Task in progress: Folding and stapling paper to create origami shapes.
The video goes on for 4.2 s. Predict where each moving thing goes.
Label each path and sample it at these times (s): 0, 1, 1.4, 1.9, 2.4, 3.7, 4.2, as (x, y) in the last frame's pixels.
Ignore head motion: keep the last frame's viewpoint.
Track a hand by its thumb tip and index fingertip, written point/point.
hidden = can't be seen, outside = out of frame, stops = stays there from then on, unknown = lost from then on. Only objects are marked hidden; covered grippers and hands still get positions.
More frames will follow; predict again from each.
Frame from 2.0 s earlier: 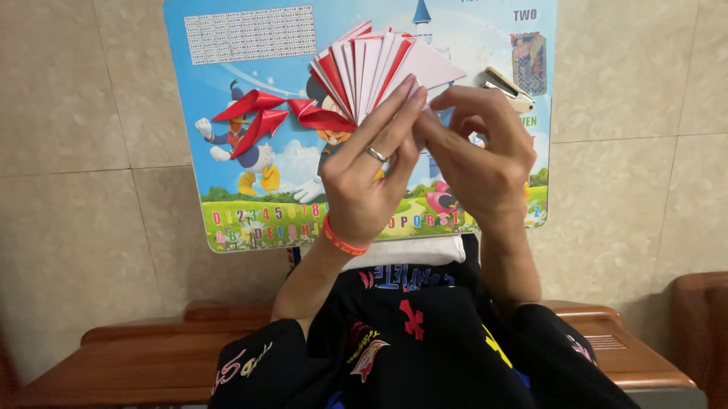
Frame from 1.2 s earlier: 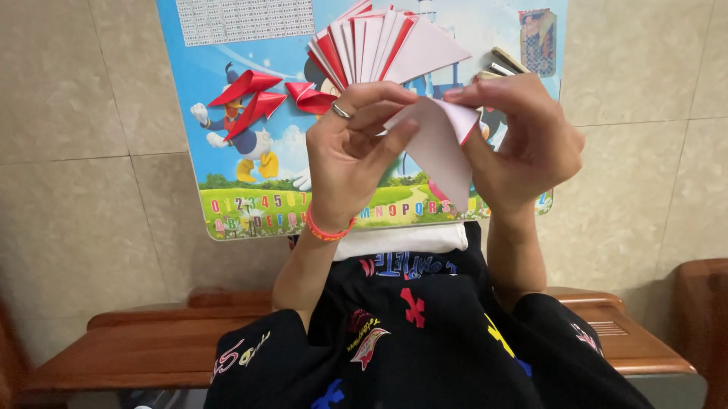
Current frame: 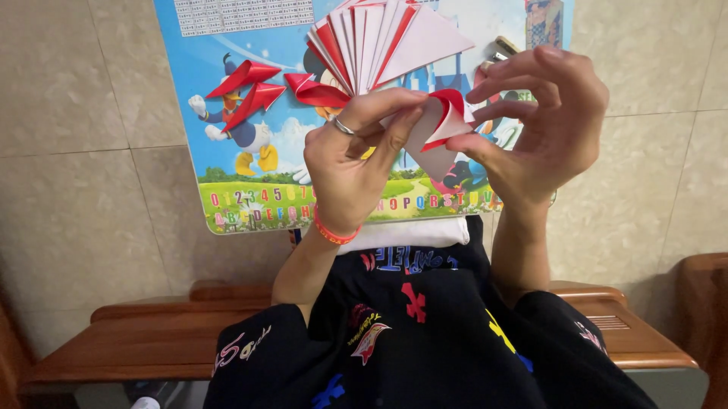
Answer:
red and white origami paper sheet: (440, 128) (438, 132) (440, 131) (443, 107) (437, 140) (404, 110) (442, 51)
left hand: (414, 116)/(413, 100) (415, 116)/(413, 94) (418, 117)/(417, 102) (427, 126)/(428, 103) (434, 161)/(426, 138) (383, 86)/(392, 63) (432, 79)/(419, 40)
right hand: (444, 146)/(541, 61) (445, 123)/(475, 106) (446, 110)/(464, 108) (454, 106)/(459, 97) (468, 126)/(472, 112) (423, 118)/(410, 91) (469, 67)/(467, 24)

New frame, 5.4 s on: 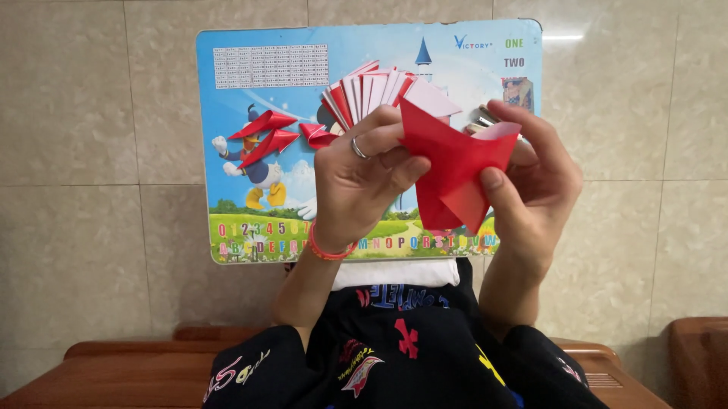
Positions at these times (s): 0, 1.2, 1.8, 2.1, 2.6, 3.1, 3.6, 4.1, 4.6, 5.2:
red and white origami paper sheet: (455, 165) (492, 143) (472, 159) (479, 163) (508, 166) (506, 163) (510, 156) (492, 161) (514, 129) (488, 160)
left hand: (423, 163)/(423, 129) (423, 172)/(409, 159) (418, 181)/(397, 177) (447, 206)/(423, 191) (453, 217)/(431, 205) (482, 240)/(482, 203) (456, 191)/(459, 177) (472, 183)/(454, 153) (482, 198)/(470, 151) (448, 178)/(462, 159)
right hand: (485, 163)/(503, 111) (529, 168)/(580, 120) (513, 192)/(569, 142) (490, 193)/(570, 143) (505, 209)/(604, 161) (484, 220)/(588, 147) (482, 190)/(539, 135) (511, 180)/(517, 168) (529, 147)/(587, 108) (534, 135)/(534, 120)

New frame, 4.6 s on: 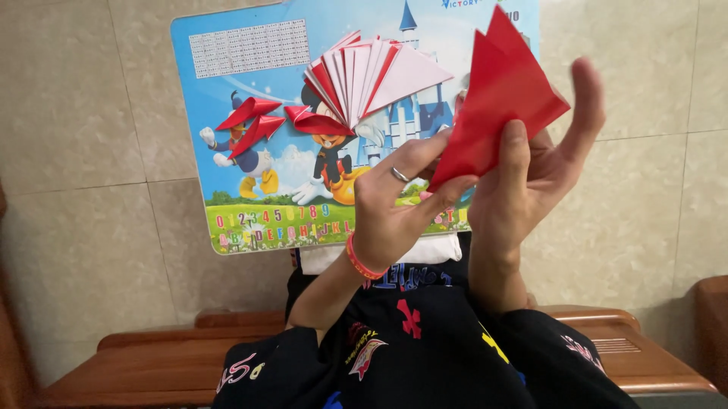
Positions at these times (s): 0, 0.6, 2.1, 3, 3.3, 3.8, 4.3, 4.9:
red and white origami paper sheet: (497, 100) (472, 136) (449, 166) (490, 159) (462, 152) (453, 149) (439, 176) (446, 177)
left hand: (467, 178)/(449, 129) (429, 159)/(445, 137) (431, 150)/(425, 140) (443, 166)/(462, 150) (428, 164)/(438, 150) (408, 159)/(412, 137) (422, 165)/(419, 149) (425, 170)/(420, 148)
right hand: (515, 118)/(579, 68) (522, 104)/(521, 86) (437, 174)/(467, 150) (528, 190)/(514, 160) (500, 202)/(498, 169) (481, 160)/(493, 148) (461, 164)/(477, 157) (465, 164)/(479, 162)

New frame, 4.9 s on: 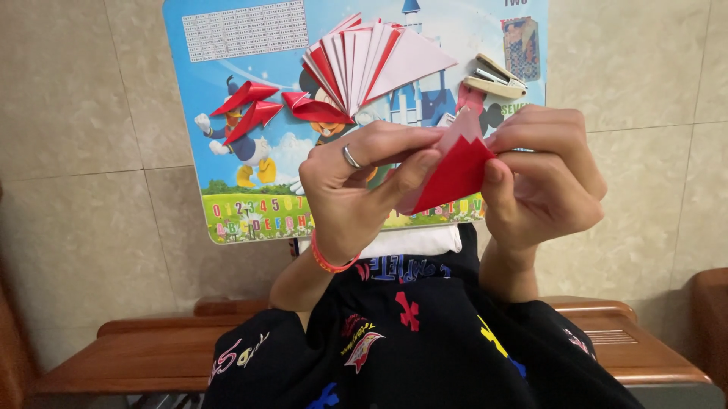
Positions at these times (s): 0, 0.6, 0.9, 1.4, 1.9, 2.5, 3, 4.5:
red and white origami paper sheet: (455, 166) (455, 158) (462, 158) (462, 164) (463, 167) (463, 171) (465, 172) (470, 172)
left hand: (433, 158)/(429, 134) (436, 167)/(417, 141) (449, 171)/(429, 140) (450, 172)/(438, 150) (446, 168)/(441, 149) (455, 176)/(443, 158) (457, 175)/(443, 159) (462, 198)/(461, 171)
right hand: (477, 152)/(491, 150) (466, 159)/(491, 151) (463, 167)/(493, 151) (464, 172)/(491, 154) (464, 170)/(493, 152) (464, 176)/(492, 154) (464, 172)/(493, 154) (479, 169)/(482, 154)

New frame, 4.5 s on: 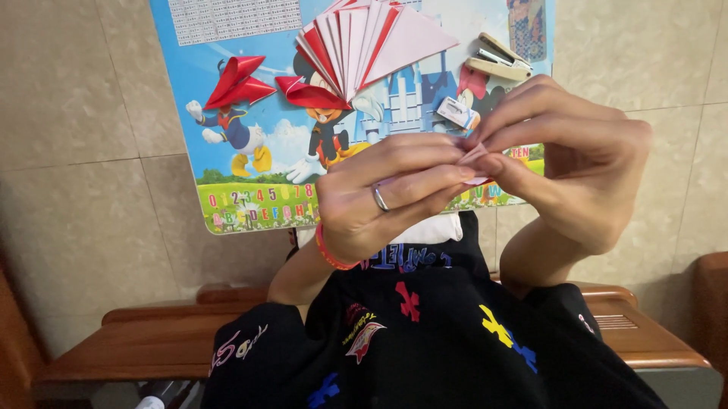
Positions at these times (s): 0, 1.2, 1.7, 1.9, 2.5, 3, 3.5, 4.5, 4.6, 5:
red and white origami paper sheet: (473, 162) (465, 169) (465, 158) (460, 147) (440, 136) (437, 134) (447, 147) (459, 191) (459, 179) (451, 170)
left hand: (464, 190)/(463, 162) (459, 173)/(453, 151) (459, 168)/(452, 150) (456, 168)/(450, 149) (459, 169)/(457, 146) (469, 173)/(462, 150) (464, 181)/(464, 160) (452, 185)/(429, 106) (393, 150)/(381, 97) (406, 196)/(457, 126)
right hand: (483, 159)/(485, 143) (476, 167)/(485, 149) (474, 151)/(492, 125) (467, 162)/(487, 143) (461, 153)/(484, 139) (469, 153)/(489, 143) (475, 174)/(488, 151) (540, 200)/(526, 186) (550, 197)/(537, 184) (542, 187)/(527, 171)

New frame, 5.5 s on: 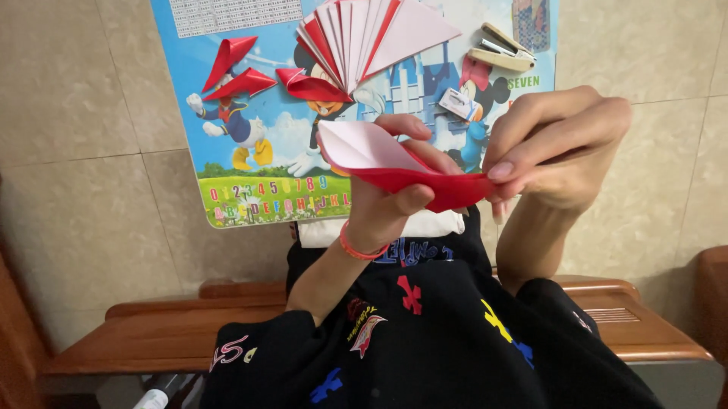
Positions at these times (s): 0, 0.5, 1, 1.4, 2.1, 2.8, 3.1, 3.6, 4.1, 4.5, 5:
red and white origami paper sheet: (404, 170) (392, 165) (376, 183) (371, 174) (366, 173) (364, 168) (393, 171) (432, 166) (459, 160) (481, 155) (467, 128)
left hand: (426, 192)/(423, 132) (437, 179)/(414, 127) (441, 196)/(432, 187) (430, 177)/(428, 167) (434, 174)/(424, 167) (432, 160)/(419, 154) (398, 156)/(412, 142) (381, 154)/(398, 97) (364, 141)/(341, 110) (388, 166)/(370, 150) (411, 166)/(387, 130)
right hand: (512, 188)/(504, 164) (500, 194)/(498, 167) (495, 197)/(492, 171) (499, 202)/(494, 167) (492, 192)/(493, 166) (467, 165)/(477, 147) (498, 148)/(501, 143) (544, 155)/(548, 139) (566, 182)/(583, 165) (592, 143)/(596, 133) (541, 97)/(549, 102)

